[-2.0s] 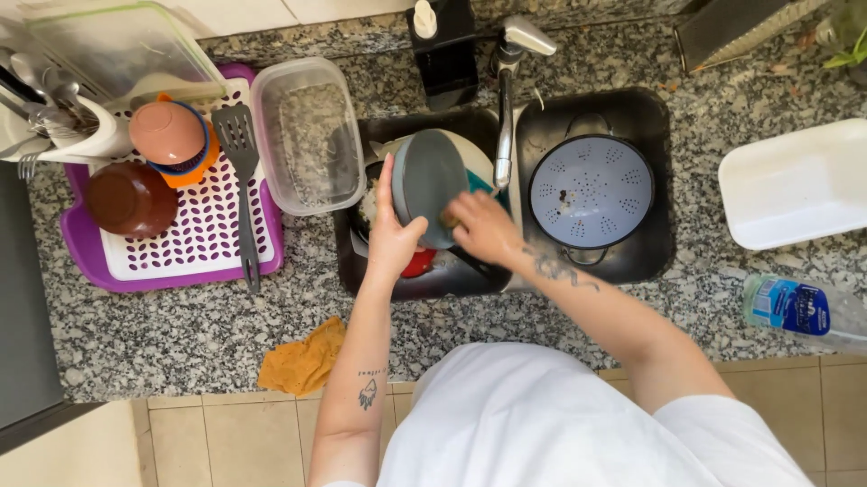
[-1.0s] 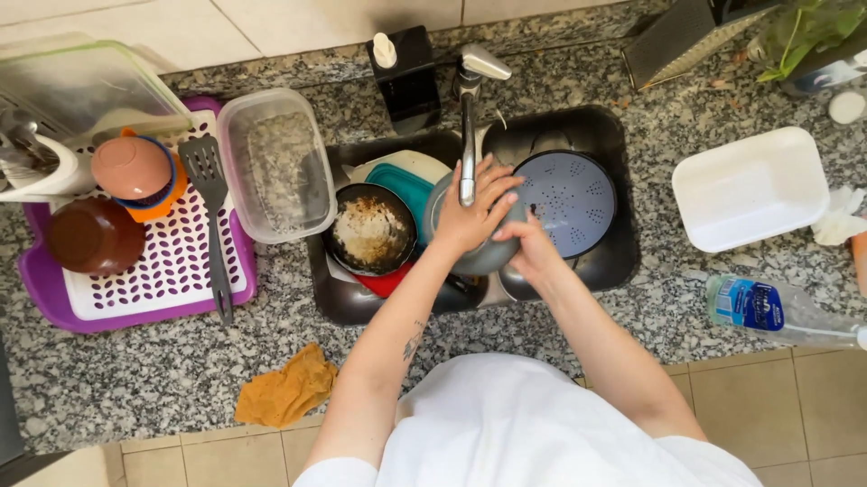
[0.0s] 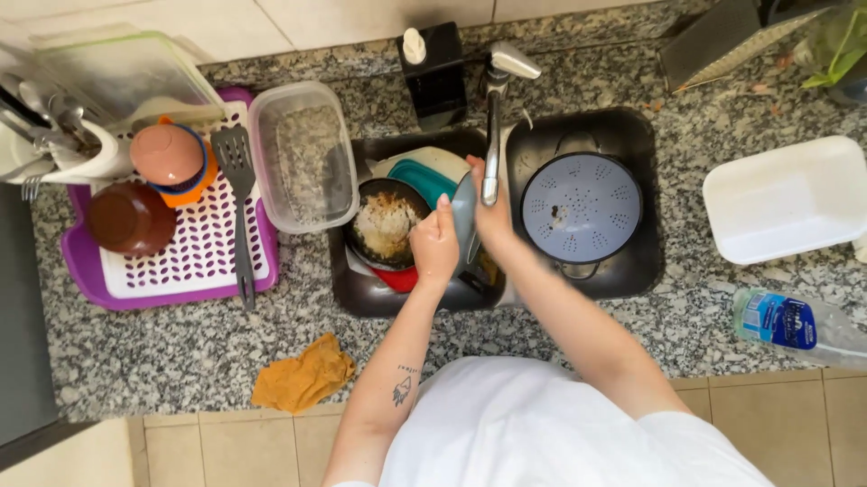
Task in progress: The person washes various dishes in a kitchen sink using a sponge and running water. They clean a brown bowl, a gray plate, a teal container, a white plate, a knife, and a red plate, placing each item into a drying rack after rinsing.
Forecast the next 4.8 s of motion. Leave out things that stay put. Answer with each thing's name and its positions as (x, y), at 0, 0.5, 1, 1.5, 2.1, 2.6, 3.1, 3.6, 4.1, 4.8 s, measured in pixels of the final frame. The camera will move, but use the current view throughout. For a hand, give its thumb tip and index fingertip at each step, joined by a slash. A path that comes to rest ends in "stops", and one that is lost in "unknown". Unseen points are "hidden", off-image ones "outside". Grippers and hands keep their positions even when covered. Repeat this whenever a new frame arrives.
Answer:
gray bowl: (465, 221) (454, 199) (457, 219) (470, 220) (488, 206) (448, 233) (495, 223) (445, 234) (299, 282) (97, 231)
left hand: (444, 202)/(451, 240) (403, 196)/(426, 204) (458, 234)/(446, 256) (512, 247)/(512, 213) (444, 237)/(409, 203) (414, 233)/(393, 204) (454, 227)/(442, 200) (436, 275)/(434, 270) (278, 296)/(275, 279) (64, 254)/(78, 249)
right hand: (478, 166)/(467, 155) (432, 228)/(426, 196) (483, 163)/(459, 195) (506, 209)/(515, 187) (526, 209)/(536, 178) (466, 213)/(471, 209) (541, 212)/(537, 180) (484, 237)/(482, 217) (418, 264)/(411, 252) (389, 262)/(388, 260)

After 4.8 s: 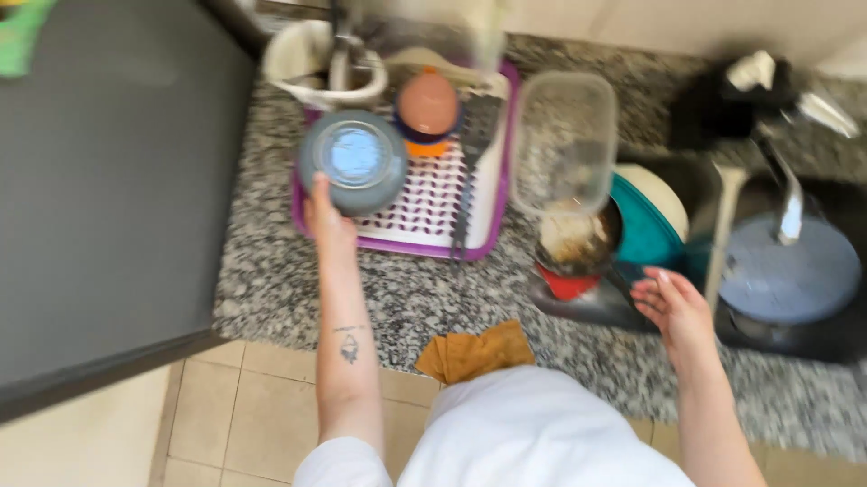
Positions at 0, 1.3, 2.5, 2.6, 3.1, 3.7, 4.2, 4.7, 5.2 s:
gray bowl: (352, 162) (434, 174) stops
teal plastic lid: (645, 227) (670, 221) (689, 181) (711, 197) (732, 246) (687, 255) (670, 266) (763, 274) (754, 278)
yellow sponge: hidden (700, 288) (805, 242) (787, 248) (706, 273) hidden hidden hidden hidden
left hand: (322, 176)/(316, 175) (663, 280)/(670, 235) (689, 221)/(683, 197) (700, 218)/(688, 198) (688, 296)/(677, 259) (640, 303)/(638, 254) (660, 258)/(620, 232) (757, 245)/(734, 214) (734, 251)/(718, 219)
right hand: (661, 274)/(648, 271) (708, 310)/(720, 286) (792, 231)/(797, 226) (772, 238)/(781, 229) (687, 295)/(684, 269) (717, 238)/(717, 213) (725, 234)/(708, 231) (844, 262)/(813, 254) (835, 263)/(801, 255)

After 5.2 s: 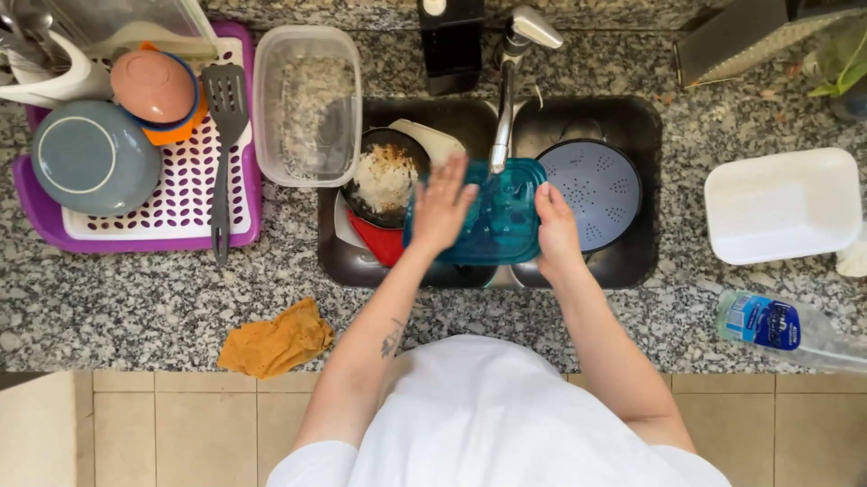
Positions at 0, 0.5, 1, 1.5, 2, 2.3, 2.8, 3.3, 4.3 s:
teal plastic lid: (481, 211) (503, 169) (487, 181) (452, 199) (438, 197) (466, 194) (471, 209) (501, 201) (479, 182)
left hand: (477, 186)/(466, 156) (540, 240)/(548, 197) (541, 197)/(530, 151) (389, 236)/(417, 218) (382, 171)/(365, 147) (518, 198)/(508, 175) (506, 172)/(489, 135) (465, 166)/(449, 149) (421, 193)/(445, 185)
right hand: (541, 182)/(528, 179) (582, 170)/(569, 164) (564, 191)/(552, 188) (516, 170)/(505, 167) (499, 186)/(496, 175) (523, 187)/(520, 179) (526, 197)/(520, 191) (556, 192)/(553, 183) (430, 188)/(449, 144)

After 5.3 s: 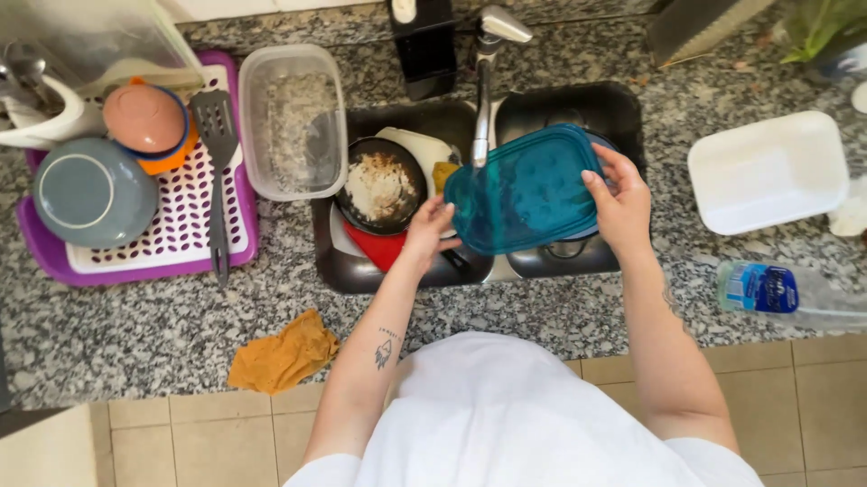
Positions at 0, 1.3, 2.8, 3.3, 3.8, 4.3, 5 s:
teal plastic lid: (526, 189) (268, 64) outside (104, 8) stops
clear green-rimmed lid: (102, 47) (102, 47) (102, 43) (109, 42) (115, 47) (127, 52) (114, 48)
left hand: (451, 205)/(446, 196) (103, 247)/(74, 220) (36, 13)/outside (40, 18)/(36, 14) (45, 19)/(43, 15) (84, 16)/outside (475, 187)/(477, 186)
right hand: (587, 173)/(600, 144) (285, 98)/(295, 51) outside/(68, 4) outside/(75, 6) (93, 8)/outside (331, 159)/(338, 149) (418, 186)/(414, 175)

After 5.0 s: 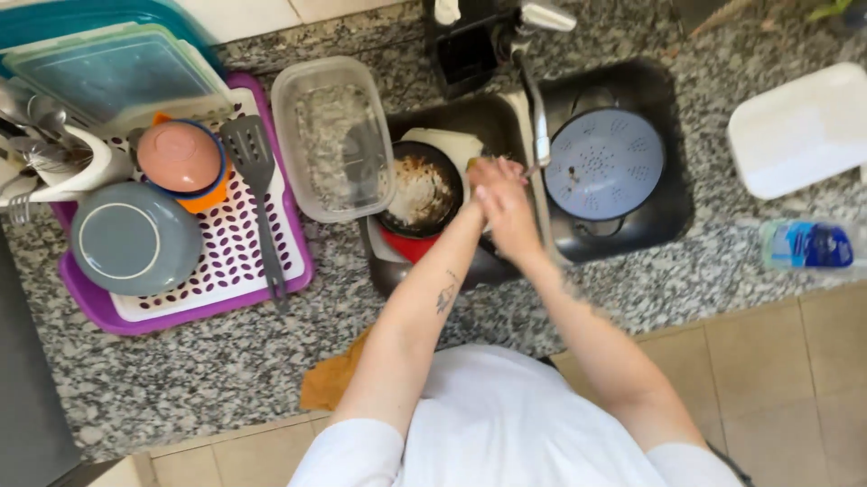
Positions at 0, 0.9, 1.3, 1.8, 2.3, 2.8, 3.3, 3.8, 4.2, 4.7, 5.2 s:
yellow sponge: hidden (496, 153) (534, 166) (575, 182) (554, 180) (557, 140) (469, 185) (527, 169) (476, 195) (492, 160) hidden
white oval cutting board: (450, 152) (450, 152) (461, 168) (469, 178) (447, 205) (544, 203) (543, 183) (509, 183) (504, 177) (500, 195) (487, 188)
left hand: (516, 174)/(516, 173) (498, 226)/(490, 222) (489, 185)/(497, 180) (487, 164)/(492, 170) (437, 215)/(431, 208) (524, 254)/(514, 221) (521, 242)/(510, 209) (504, 239)/(491, 205) (496, 238)/(480, 202) (498, 250)/(476, 220) (459, 224)/(438, 205)
right hand: (480, 185)/(471, 174) (491, 171)/(486, 136) (532, 152)/(529, 157) (563, 166)/(564, 160) (546, 164)/(549, 156) (542, 141)/(559, 139) (472, 199)/(470, 185) (521, 151)/(526, 147) (477, 208)/(475, 194) (487, 158)/(494, 164) (547, 145)/(536, 147)

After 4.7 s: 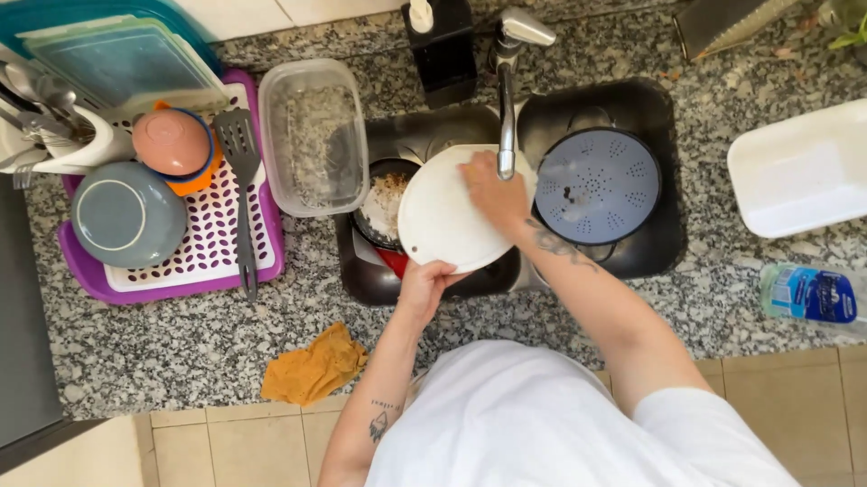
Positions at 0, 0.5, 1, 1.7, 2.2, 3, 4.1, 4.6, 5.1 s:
yellow sponge: (469, 173) hidden hidden hidden (480, 254) hidden hidden hidden hidden
white oval cutting board: (463, 208) (457, 201) (480, 203) (497, 206) (437, 221) (505, 191) (458, 193) (518, 203) (505, 200)
left hand: (457, 264)/(442, 232) (423, 234)/(409, 213) (513, 183)/(495, 152) (427, 190)/(425, 188) (375, 261)/(387, 252) (450, 197)/(473, 205) (403, 216)/(430, 212) (449, 191)/(482, 210) (433, 186)/(467, 201)
right hand: (464, 170)/(472, 178) (524, 163)/(518, 164) (539, 201)/(539, 191) (572, 198)/(568, 191) (491, 170)/(496, 158) (491, 171)/(520, 128) (451, 202)/(446, 161) (514, 154)/(522, 112) (493, 151)/(504, 118)

